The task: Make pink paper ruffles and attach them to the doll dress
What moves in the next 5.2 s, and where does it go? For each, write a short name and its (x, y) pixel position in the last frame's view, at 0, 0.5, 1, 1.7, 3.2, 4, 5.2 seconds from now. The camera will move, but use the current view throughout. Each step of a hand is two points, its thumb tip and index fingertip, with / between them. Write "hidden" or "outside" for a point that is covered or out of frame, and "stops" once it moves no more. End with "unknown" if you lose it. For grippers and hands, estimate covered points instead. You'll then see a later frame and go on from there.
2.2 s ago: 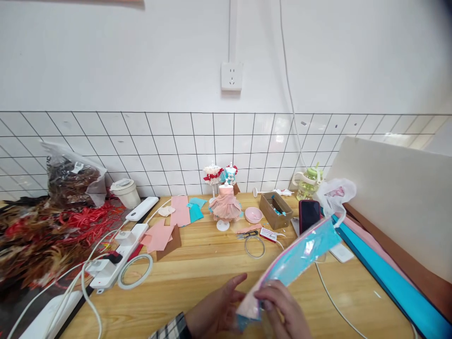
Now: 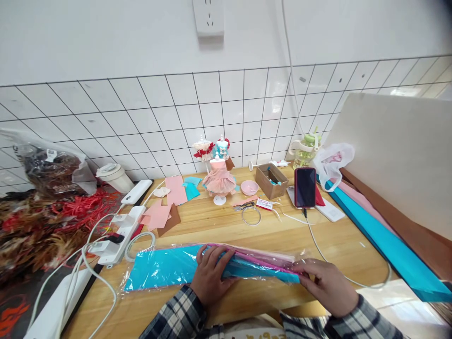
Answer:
magenta paper strip: (256, 259) (259, 262) (266, 265) (260, 258) (254, 258) (284, 254) (281, 262)
turquoise paper strip: (189, 265) (193, 265) (190, 264) (188, 261) (195, 261) (244, 272) (210, 264)
clear plastic sleeve: (189, 261) (193, 262) (192, 260) (189, 258) (195, 258) (188, 262) (153, 272)
left hand: (236, 276)/(234, 251) (236, 278)/(236, 254) (224, 278)/(222, 262) (221, 277)/(219, 257) (226, 278)/(230, 262) (231, 285)/(230, 266) (258, 276)/(264, 261)
right hand: (297, 273)/(289, 273) (297, 265)/(291, 253) (290, 253)/(289, 256) (286, 246)/(287, 249) (293, 249)/(289, 253) (318, 243)/(317, 252) (302, 253)/(298, 247)

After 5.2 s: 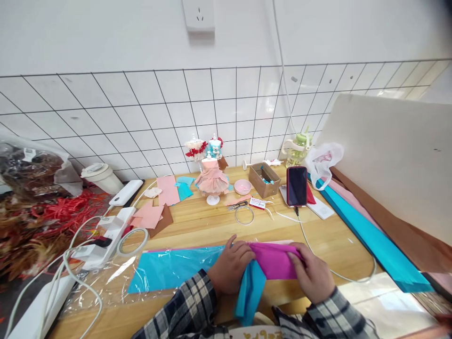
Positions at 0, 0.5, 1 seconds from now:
magenta paper strip: (272, 260) (297, 260) (288, 259)
turquoise paper strip: (201, 265) (178, 275) (177, 274)
clear plastic sleeve: (141, 276) (133, 278) (131, 277)
left hand: (250, 275)/(256, 260) (246, 292)/(239, 279) (245, 286)/(248, 265)
right hand: (292, 251)/(289, 245) (344, 244)/(341, 240) (330, 237)/(331, 216)

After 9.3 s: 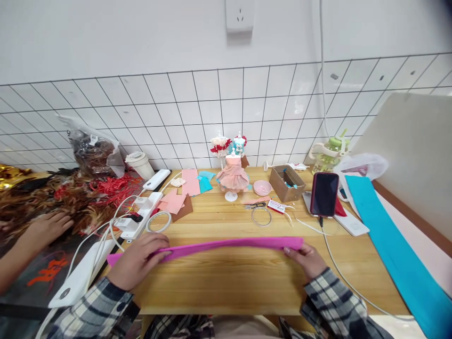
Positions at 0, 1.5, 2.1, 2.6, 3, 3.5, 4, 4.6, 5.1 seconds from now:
magenta paper strip: (212, 246) (200, 247) (199, 246) (201, 242) (195, 247) (200, 249) (199, 248) (202, 239) (195, 240)
small thread snips: (256, 205) (277, 235) (278, 255) (279, 254) (279, 260) (273, 263) (271, 260) (269, 236) (256, 261)
left hand: (166, 253)/(168, 253) (229, 261)/(236, 255) (228, 260)/(233, 254) (228, 260)/(230, 255) (228, 260)/(230, 257) (230, 262)/(234, 263) (240, 296)/(236, 294) (245, 229)/(255, 232) (244, 237)/(242, 234)
right hand: (282, 249)/(280, 244) (280, 241)/(279, 225) (277, 259)/(275, 240) (272, 252)/(269, 245) (271, 265)/(266, 263) (259, 255)/(261, 270) (259, 249)/(261, 261) (255, 232)/(259, 241) (259, 250)/(250, 259)

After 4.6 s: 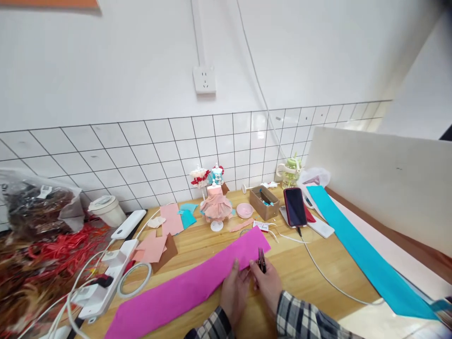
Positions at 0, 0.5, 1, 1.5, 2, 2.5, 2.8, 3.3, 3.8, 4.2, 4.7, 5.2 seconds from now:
magenta paper strip: (194, 285) (186, 290) (190, 283) (195, 279) (198, 279) (199, 280) (199, 281) (196, 282) (194, 282) (196, 280) stops
small thread snips: (261, 261) (256, 293) (255, 289) (256, 293) (256, 284) (254, 280) (256, 282) (256, 281) (255, 288) (255, 284) (257, 279) (257, 277)
left hand: (239, 260)/(248, 261) (239, 269)/(236, 266) (240, 261)/(238, 264) (247, 267)/(246, 275) (251, 269)/(250, 275) (250, 269)/(251, 274) (251, 268)/(251, 272) (248, 266)/(248, 271) (247, 269)/(247, 277) (249, 269)/(249, 280) (255, 272)/(252, 274) (244, 265)/(246, 274)
right hand: (248, 260)/(254, 269) (255, 279)/(249, 294) (252, 275)/(249, 288) (253, 276)/(250, 290) (256, 275)/(252, 289) (256, 274)/(253, 289) (255, 275)/(255, 291) (258, 276)/(254, 291) (255, 275)/(251, 292) (255, 269)/(251, 285) (259, 272)/(256, 288) (257, 274)/(257, 290)

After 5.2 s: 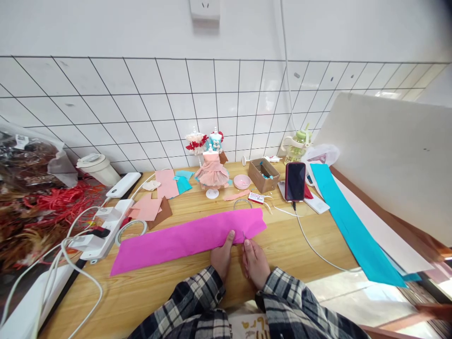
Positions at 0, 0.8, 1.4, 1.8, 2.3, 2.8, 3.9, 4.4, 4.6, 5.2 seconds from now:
magenta paper strip: (189, 238) (187, 239) (188, 240) (189, 240) (190, 240) (191, 240) (190, 246) (211, 276) (215, 271) (210, 259)
small thread snips: (245, 241) (244, 246) (242, 245) (241, 248) (244, 244) (245, 248) (260, 245) (280, 255) (284, 255) (256, 245)
right hand: (246, 239)/(244, 252) (246, 238)/(239, 250) (244, 238)/(240, 252) (243, 238)/(239, 249) (246, 239)/(241, 251) (246, 238)/(241, 251) (261, 242)/(254, 238) (259, 255)/(256, 258) (264, 253)/(259, 257) (247, 243)/(249, 256)

